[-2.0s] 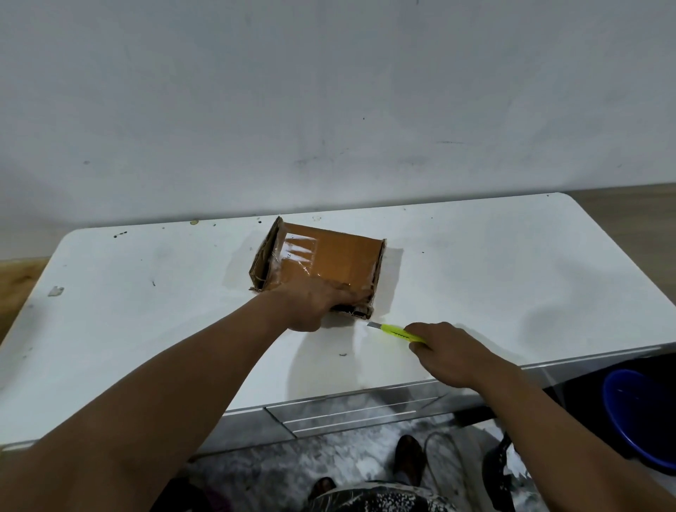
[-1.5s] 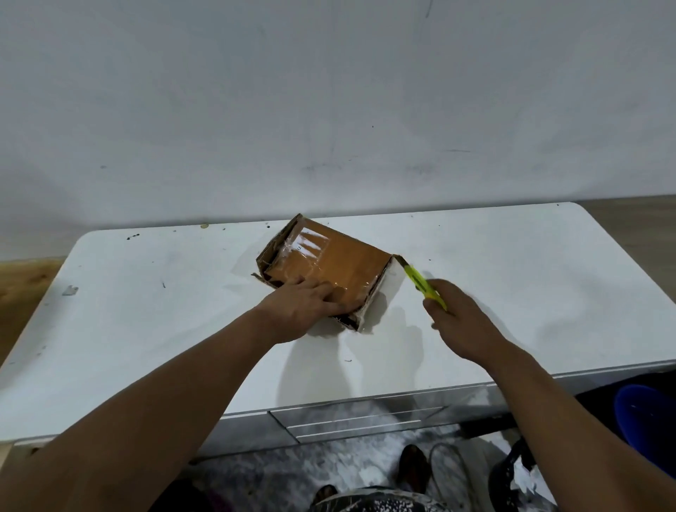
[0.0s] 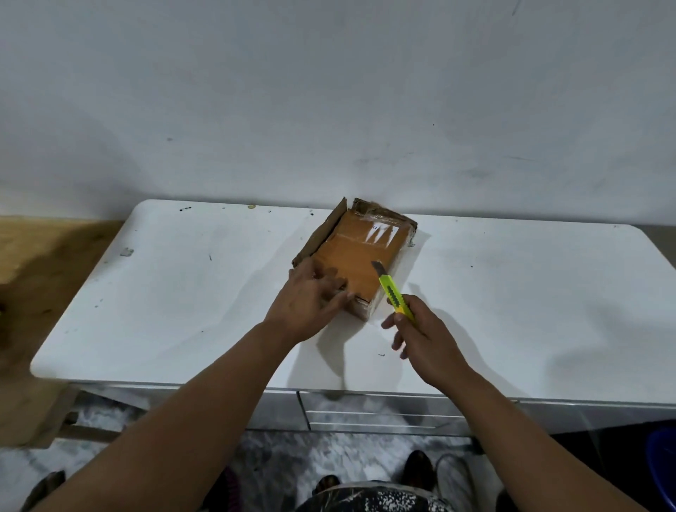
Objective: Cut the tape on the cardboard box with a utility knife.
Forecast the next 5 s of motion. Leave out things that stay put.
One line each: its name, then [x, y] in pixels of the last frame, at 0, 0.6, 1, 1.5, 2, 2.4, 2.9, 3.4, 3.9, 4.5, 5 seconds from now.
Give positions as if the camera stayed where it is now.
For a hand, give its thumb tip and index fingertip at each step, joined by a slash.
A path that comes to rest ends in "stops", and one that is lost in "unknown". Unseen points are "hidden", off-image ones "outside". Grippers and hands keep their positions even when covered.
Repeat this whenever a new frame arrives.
neon yellow utility knife: [395, 297] [400, 328] [399, 323] [399, 323] [403, 323] [402, 330] [395, 338] [431, 306] [440, 296] [435, 307] [464, 317]
left hand: [351, 292]/[344, 286] [351, 286]/[350, 285] [352, 288]/[352, 283] [348, 290]/[352, 287] [345, 285]/[349, 298] [343, 288]/[351, 291] [334, 313]/[348, 285] [360, 300]/[335, 280] [332, 296]/[325, 272] [330, 294]/[324, 270] [331, 293]/[324, 264]
right hand: [398, 315]/[387, 309] [404, 340]/[401, 345] [403, 329]/[404, 337] [407, 332]/[404, 330] [410, 329]/[406, 337] [409, 340]/[408, 347] [401, 348]/[395, 342] [431, 317]/[425, 316] [438, 306]/[439, 315] [434, 327]/[435, 320] [459, 325]/[449, 330]

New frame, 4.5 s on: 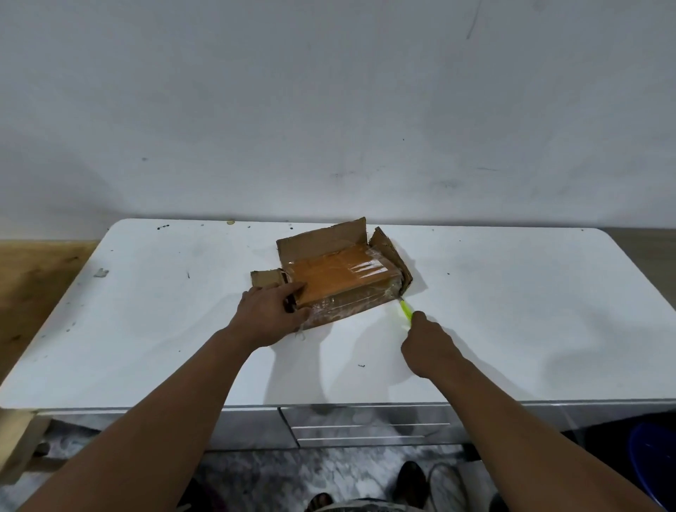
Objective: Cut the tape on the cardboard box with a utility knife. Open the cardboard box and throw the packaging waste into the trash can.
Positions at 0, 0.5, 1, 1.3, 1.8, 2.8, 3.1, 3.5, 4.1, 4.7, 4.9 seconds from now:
brown taped cardboard box: [337, 278] [338, 277] [339, 276] [342, 274] [335, 277] [305, 288] [306, 304] [331, 305] [340, 311] [342, 302] [340, 301]
neon yellow utility knife: [410, 315] [434, 321] [448, 316] [452, 292] [449, 298] stops
left hand: [308, 307]/[302, 283] [309, 305]/[302, 277] [309, 305]/[299, 280] [312, 293]/[296, 281] [270, 291]/[267, 293] [306, 362]/[321, 344] [301, 311]/[308, 297] [311, 355]/[317, 342] [344, 370]/[335, 354] [312, 311]/[317, 289] [304, 324]/[301, 272]
right hand: [412, 334]/[413, 328] [435, 332]/[426, 337] [441, 331]/[447, 298] [457, 300]/[452, 290] [425, 295]/[425, 271] [333, 358]/[338, 280] [378, 340]/[342, 282] [402, 289]/[367, 255] [363, 278]/[356, 247] [350, 304]/[341, 277] [351, 304]/[339, 277]

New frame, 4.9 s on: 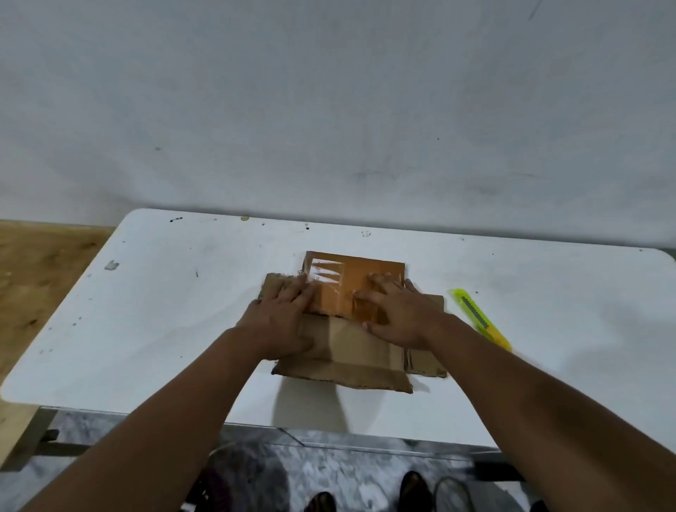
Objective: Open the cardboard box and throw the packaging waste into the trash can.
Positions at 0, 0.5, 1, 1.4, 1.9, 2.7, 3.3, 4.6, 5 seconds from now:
brown taped cardboard box: [353, 317] [351, 315] [349, 314] [347, 308] stops
left hand: [312, 339]/[313, 281] [318, 333]/[316, 285] [321, 333]/[315, 283] [321, 296]/[318, 287] [323, 317]/[318, 290] [363, 333]/[355, 300] [366, 333]/[358, 299] [305, 309]/[282, 286] [316, 308]/[318, 302]
right hand: [364, 321]/[354, 289] [368, 321]/[357, 286] [365, 338]/[358, 301] [380, 341]/[377, 320] [379, 331]/[369, 300] [392, 330]/[387, 294] [402, 334]/[401, 299] [389, 347]/[375, 305] [383, 341]/[371, 311]

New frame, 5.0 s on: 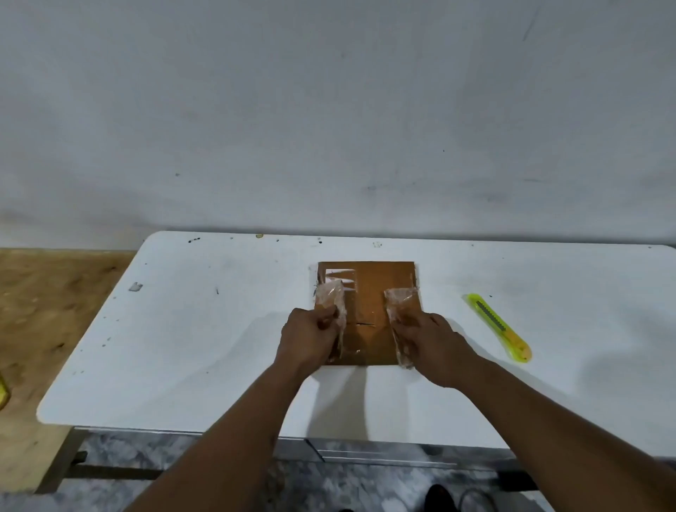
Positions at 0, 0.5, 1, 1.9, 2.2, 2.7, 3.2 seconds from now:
brown taped cardboard box: [367, 314] [368, 312] [391, 294] outside outside outside outside
left hand: [336, 319]/[337, 313] [337, 319]/[319, 319] [365, 314]/[342, 286] outside outside outside outside
right hand: [403, 349]/[389, 320] [398, 338]/[396, 322] [423, 349]/[437, 298] outside outside outside outside

